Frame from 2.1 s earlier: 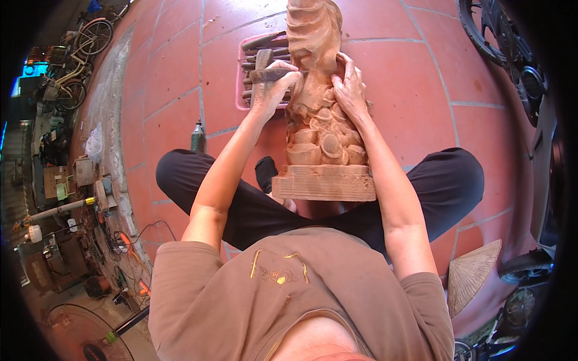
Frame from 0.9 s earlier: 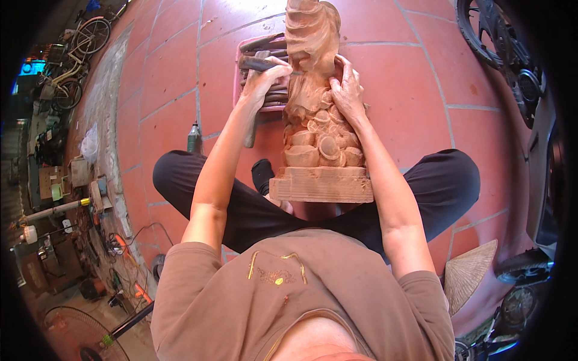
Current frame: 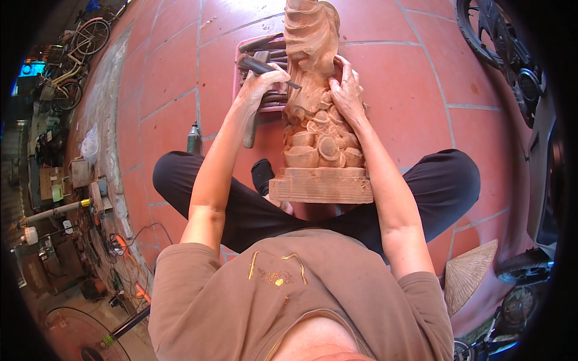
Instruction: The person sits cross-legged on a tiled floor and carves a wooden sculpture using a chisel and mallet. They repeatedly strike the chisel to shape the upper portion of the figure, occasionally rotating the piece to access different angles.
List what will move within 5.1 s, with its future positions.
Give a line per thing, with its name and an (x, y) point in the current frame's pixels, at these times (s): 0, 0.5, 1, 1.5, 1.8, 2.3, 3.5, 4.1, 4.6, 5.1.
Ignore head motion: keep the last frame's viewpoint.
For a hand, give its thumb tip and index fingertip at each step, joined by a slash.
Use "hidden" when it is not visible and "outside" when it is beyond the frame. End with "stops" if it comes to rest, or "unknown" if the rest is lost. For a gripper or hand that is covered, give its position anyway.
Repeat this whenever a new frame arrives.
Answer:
dark-handled carving chisel: (265, 70) (263, 71) (263, 74) (267, 77) (261, 72) (262, 71) (268, 71) (270, 76) (269, 78) (283, 77)
left hand: (286, 74)/(286, 74) (283, 72)/(283, 74) (283, 74)/(283, 77) (288, 79)/(288, 79) (287, 73)/(287, 74) (288, 75)/(286, 75) (295, 78)/(292, 78) (294, 84)/(291, 83) (294, 87)/(291, 87) (303, 84)/(299, 81)

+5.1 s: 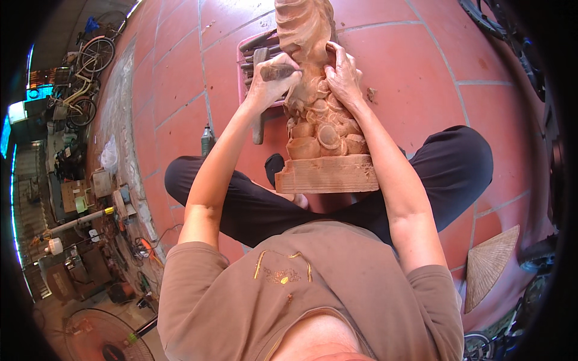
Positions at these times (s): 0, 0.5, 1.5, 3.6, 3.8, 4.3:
dark-handled carving chisel: (278, 71) (277, 71) (279, 60) (278, 67) (291, 65) (289, 68)

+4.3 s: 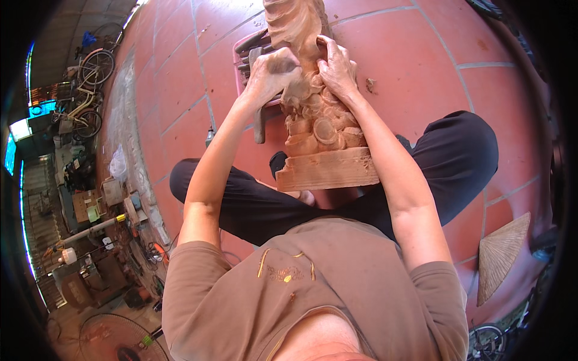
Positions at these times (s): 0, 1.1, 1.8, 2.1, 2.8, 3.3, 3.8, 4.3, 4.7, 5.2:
dark-handled carving chisel: (283, 65) (278, 72) (271, 73) (286, 67) (276, 77) (278, 77) (274, 73) (278, 69) (288, 71) (281, 71)
left hand: (298, 72)/(295, 68) (299, 76)/(294, 75) (292, 87)/(287, 87) (306, 70)/(300, 66) (294, 83)/(290, 82) (294, 84)/(290, 81) (294, 83)/(288, 81) (298, 74)/(293, 72) (303, 73)/(299, 71) (301, 78)/(295, 78)

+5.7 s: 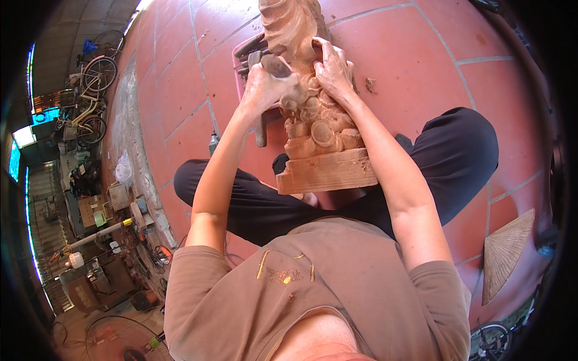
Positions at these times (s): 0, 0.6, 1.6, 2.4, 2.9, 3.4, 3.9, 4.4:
dark-handled carving chisel: (276, 67) (290, 51) (293, 46) (296, 47) (295, 42) (301, 37) (299, 39) (291, 51)
left hand: (296, 75)/(288, 74) (303, 61)/(295, 59) (308, 57)/(299, 53) (311, 63)/(293, 62) (309, 58)/(292, 56) (315, 53)/(299, 51) (314, 52)/(297, 50) (308, 56)/(293, 56)

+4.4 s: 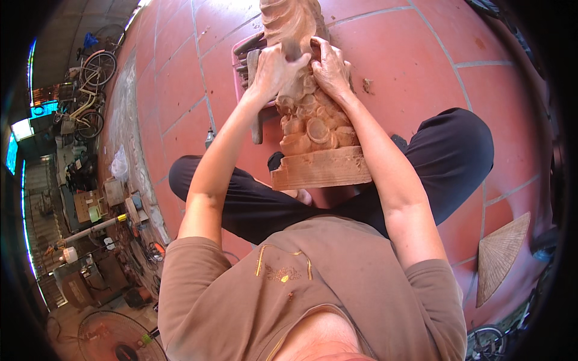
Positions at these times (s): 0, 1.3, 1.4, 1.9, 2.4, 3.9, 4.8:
dark-handled carving chisel: (292, 50) (277, 61) (276, 66) (268, 72) (265, 68) (268, 58) (272, 63)
left hand: (308, 55)/(294, 54) (294, 64)/(290, 67) (294, 71)/(291, 74) (287, 77)/(285, 81) (285, 78)/(282, 82) (287, 70)/(283, 70) (290, 75)/(286, 75)

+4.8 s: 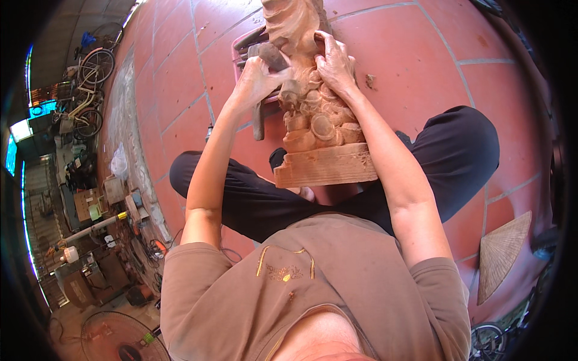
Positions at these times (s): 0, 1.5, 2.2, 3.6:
dark-handled carving chisel: (273, 58) (267, 56) (264, 69) (266, 78)

